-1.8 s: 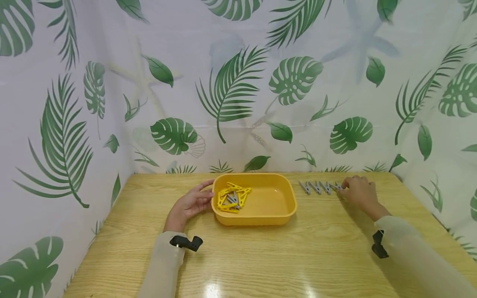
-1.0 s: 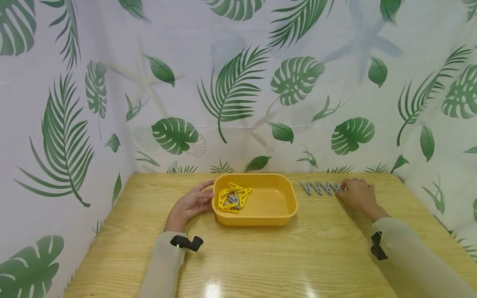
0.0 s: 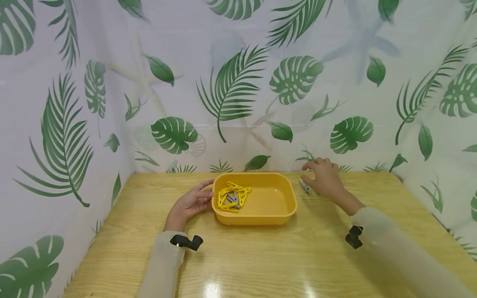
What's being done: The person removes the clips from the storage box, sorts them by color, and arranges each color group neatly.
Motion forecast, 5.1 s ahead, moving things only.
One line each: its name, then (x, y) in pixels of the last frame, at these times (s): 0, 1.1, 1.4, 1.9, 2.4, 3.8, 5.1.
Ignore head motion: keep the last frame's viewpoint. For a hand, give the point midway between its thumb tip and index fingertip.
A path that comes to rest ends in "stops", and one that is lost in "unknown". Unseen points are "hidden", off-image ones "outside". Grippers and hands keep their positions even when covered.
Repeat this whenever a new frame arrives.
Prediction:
gray clothespin: (233, 204) (233, 204) (233, 204) (233, 204) (235, 202) (259, 189) (345, 177)
right hand: (305, 172) (248, 197) (247, 200) (245, 202) (247, 202) (270, 184) (349, 175)

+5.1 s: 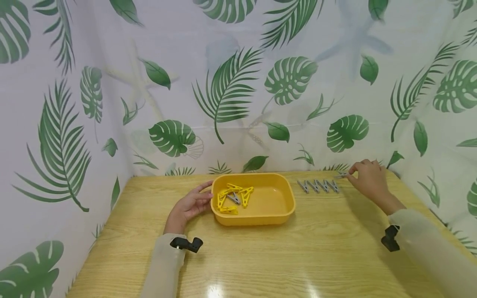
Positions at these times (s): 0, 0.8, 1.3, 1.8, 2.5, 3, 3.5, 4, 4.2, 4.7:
gray clothespin: (342, 175) (346, 187) (345, 186) stops
right hand: (346, 173) (352, 184) (350, 186) (348, 188) (345, 188) (346, 187) (330, 176) (286, 171) (270, 176) (250, 192)

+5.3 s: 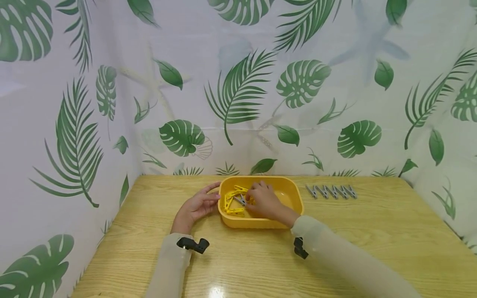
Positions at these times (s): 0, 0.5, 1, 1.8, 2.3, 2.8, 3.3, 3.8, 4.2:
gray clothespin: (241, 200) (242, 200) (243, 202) (261, 192) (288, 181) (304, 181) (304, 191) stops
right hand: (253, 200) (252, 202) (254, 201) (270, 193) (294, 181) (309, 182) (309, 190) (307, 193) (308, 195)

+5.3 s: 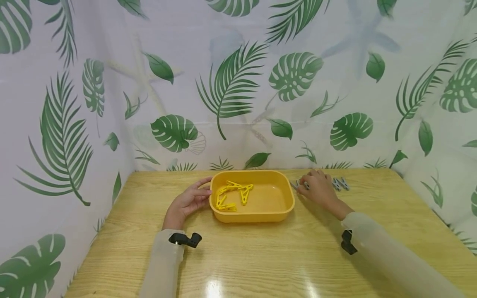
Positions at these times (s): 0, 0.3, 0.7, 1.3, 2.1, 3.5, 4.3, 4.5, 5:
yellow clothespin: (244, 193) (244, 193) (244, 193) (244, 193) (245, 194) (253, 199) (288, 182) (296, 180) (312, 173)
right hand: (301, 185) (293, 178) (278, 178) (253, 191) (254, 199) (265, 199) (296, 184) (303, 182) (318, 176)

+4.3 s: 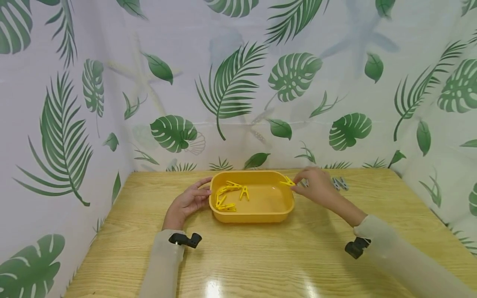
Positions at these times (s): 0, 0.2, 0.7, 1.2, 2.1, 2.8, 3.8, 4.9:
yellow clothespin: (288, 182) (296, 180) (311, 173) (308, 193) (301, 202) stops
right hand: (295, 184) (302, 181) (318, 176) (315, 194) (306, 204) (305, 205) (289, 180) (230, 204)

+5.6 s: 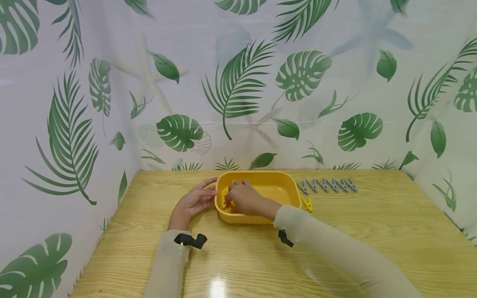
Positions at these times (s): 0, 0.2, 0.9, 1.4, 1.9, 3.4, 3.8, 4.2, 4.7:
yellow clothespin: (232, 205) (233, 204) (249, 192) (288, 179) (320, 187) (319, 202) stops
right hand: (237, 205) (239, 204) (255, 190) (290, 180) (319, 187) (323, 205) (321, 205) (321, 204) (312, 184)

